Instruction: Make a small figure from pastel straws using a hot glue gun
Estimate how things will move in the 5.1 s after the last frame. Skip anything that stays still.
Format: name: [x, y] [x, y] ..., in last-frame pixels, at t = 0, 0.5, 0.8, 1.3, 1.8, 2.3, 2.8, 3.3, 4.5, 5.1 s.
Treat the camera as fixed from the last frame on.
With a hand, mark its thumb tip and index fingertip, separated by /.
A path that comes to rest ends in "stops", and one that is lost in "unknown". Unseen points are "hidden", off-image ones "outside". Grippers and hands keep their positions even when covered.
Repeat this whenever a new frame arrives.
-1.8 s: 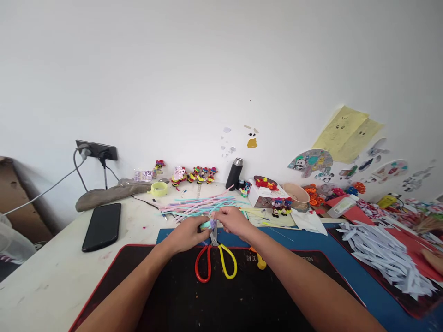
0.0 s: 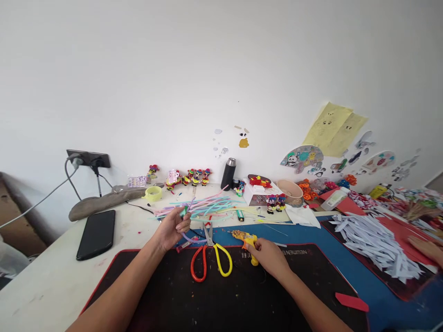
yellow hot glue gun: [249, 241] [249, 228] [241, 216] [224, 199] [231, 195] [231, 198] [229, 200] stops
small green and purple figure: [184, 212] [187, 213] [188, 215] [188, 215] [189, 214] [191, 216] [196, 219] [203, 217] [180, 208] [181, 209]
purple pipe cleaner: [188, 239] [190, 242] [191, 243] [190, 243] [192, 244] [192, 244] [196, 248] [200, 248] [180, 234] [181, 236]
left hand: [186, 207]/[182, 214] [189, 208]/[184, 217] [190, 209]/[185, 219] [191, 209]/[186, 221] [191, 210]/[187, 221] [192, 211]/[188, 222] [199, 215]/[194, 228] [209, 221]/[210, 221] [181, 206]/[184, 202] [181, 207]/[185, 204]
right hand: [248, 244]/[257, 253] [246, 230]/[244, 239] [230, 223]/[230, 232] [210, 207]/[210, 216] [217, 201]/[211, 208] [213, 205]/[212, 211] [210, 208]/[208, 212] [210, 208]/[213, 217] [211, 205]/[206, 218] [211, 206]/[208, 220]

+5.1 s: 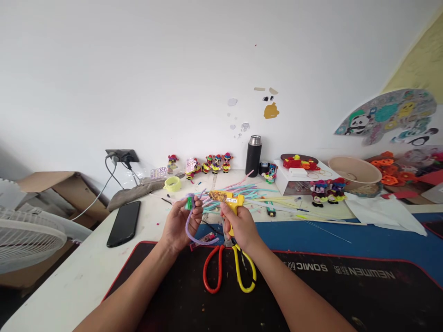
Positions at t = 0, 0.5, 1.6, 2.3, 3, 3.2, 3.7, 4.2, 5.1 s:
yellow hot glue gun: [233, 202] [232, 202] [234, 201] [237, 200] [235, 201] [238, 199] [257, 210] [290, 239] [290, 249]
right hand: [222, 201]/[222, 217] [220, 201]/[223, 219] [222, 200]/[226, 218] [226, 197]/[226, 213] [223, 198]/[223, 214] [227, 196]/[224, 210] [249, 205]/[243, 216] [286, 228]/[274, 244] [256, 233]/[262, 243]

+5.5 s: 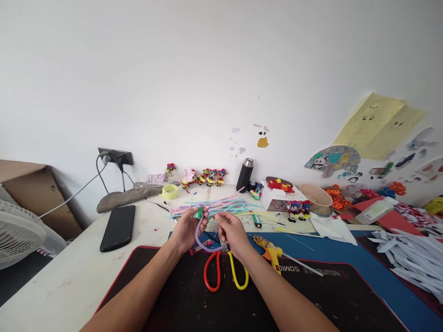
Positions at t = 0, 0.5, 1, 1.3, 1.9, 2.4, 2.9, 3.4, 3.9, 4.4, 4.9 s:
small green and purple figure: [199, 213] [201, 214] [201, 212] [205, 212] [205, 211] [205, 213] [208, 223] [201, 219] [198, 217] [204, 222] [207, 221]
purple pipe cleaner: [199, 241] [199, 243] [212, 245] [213, 250] [215, 249] [216, 249] [216, 249] [211, 243] [209, 228] [213, 231] [215, 231]
left hand: [201, 208]/[205, 209] [202, 210]/[205, 210] [202, 209]/[206, 206] [208, 210]/[209, 207] [212, 214]/[208, 208] [213, 214]/[210, 213] [218, 225]/[214, 224] [213, 215]/[204, 219] [208, 214]/[203, 218] [212, 219]/[208, 223] [217, 218]/[213, 224]

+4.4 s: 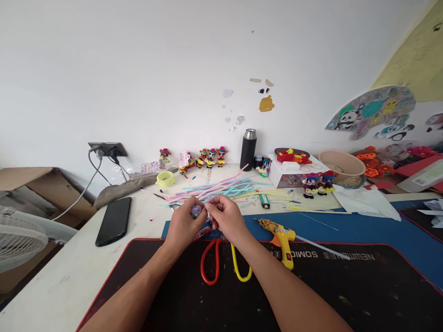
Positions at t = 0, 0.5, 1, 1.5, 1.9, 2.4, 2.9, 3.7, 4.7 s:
small green and purple figure: [197, 210] [199, 210] [203, 203] [204, 199] [205, 202] [206, 202] [207, 203] [207, 203] [204, 200]
purple pipe cleaner: [208, 219] [210, 220] [211, 215] [207, 221] [207, 225] [207, 225] [207, 226] [207, 227] [203, 228]
left hand: [206, 207]/[202, 211] [211, 205]/[208, 211] [204, 201]/[205, 199] [206, 203]/[206, 191] [202, 198]/[208, 193] [204, 201]/[208, 194] [205, 201]/[209, 195] [205, 202]/[207, 195] [203, 199]/[205, 194]
right hand: [206, 203]/[208, 205] [207, 200]/[211, 203] [210, 197]/[213, 201] [202, 206]/[206, 212] [198, 210]/[206, 215] [197, 212]/[207, 217] [196, 212]/[207, 218] [200, 213]/[206, 218] [197, 217]/[199, 225]

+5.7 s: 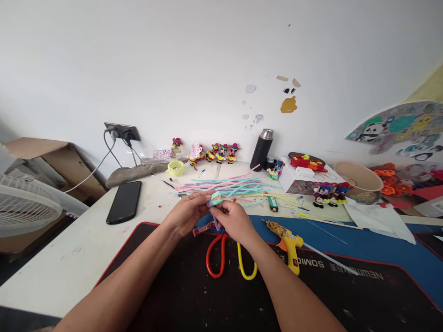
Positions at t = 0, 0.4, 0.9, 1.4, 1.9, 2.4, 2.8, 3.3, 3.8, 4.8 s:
left hand: [212, 197]/[215, 192] [214, 199]/[215, 194] [214, 198]/[215, 196] [212, 201]/[210, 195] [212, 201]/[209, 197] [213, 201]/[209, 197] [213, 193]/[211, 195] [211, 205]/[215, 198] [212, 209]/[216, 200] [213, 196]/[214, 188]
right hand: [211, 208]/[214, 217] [211, 207]/[214, 213] [212, 207]/[214, 210] [211, 211]/[214, 200] [211, 212]/[212, 199] [209, 211]/[213, 207] [211, 208]/[214, 204] [210, 207]/[214, 203] [210, 207]/[215, 204] [213, 199]/[214, 206]

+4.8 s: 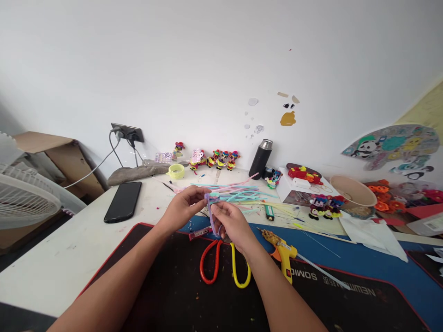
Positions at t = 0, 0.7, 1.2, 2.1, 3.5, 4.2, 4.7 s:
purple pipe cleaner: [213, 223] [215, 226] [216, 227] [223, 235] [225, 237] stops
left hand: [211, 201]/[213, 193] [211, 199]/[210, 193] [210, 199]/[211, 195] [211, 198]/[211, 199] [213, 197]/[211, 212] [215, 200]/[209, 215] [217, 207]/[215, 197]
right hand: [211, 204]/[212, 211] [209, 207]/[209, 216] [209, 207]/[209, 215] [210, 206]/[213, 215] [212, 205]/[216, 207] [213, 204]/[218, 206] [217, 201]/[221, 208]

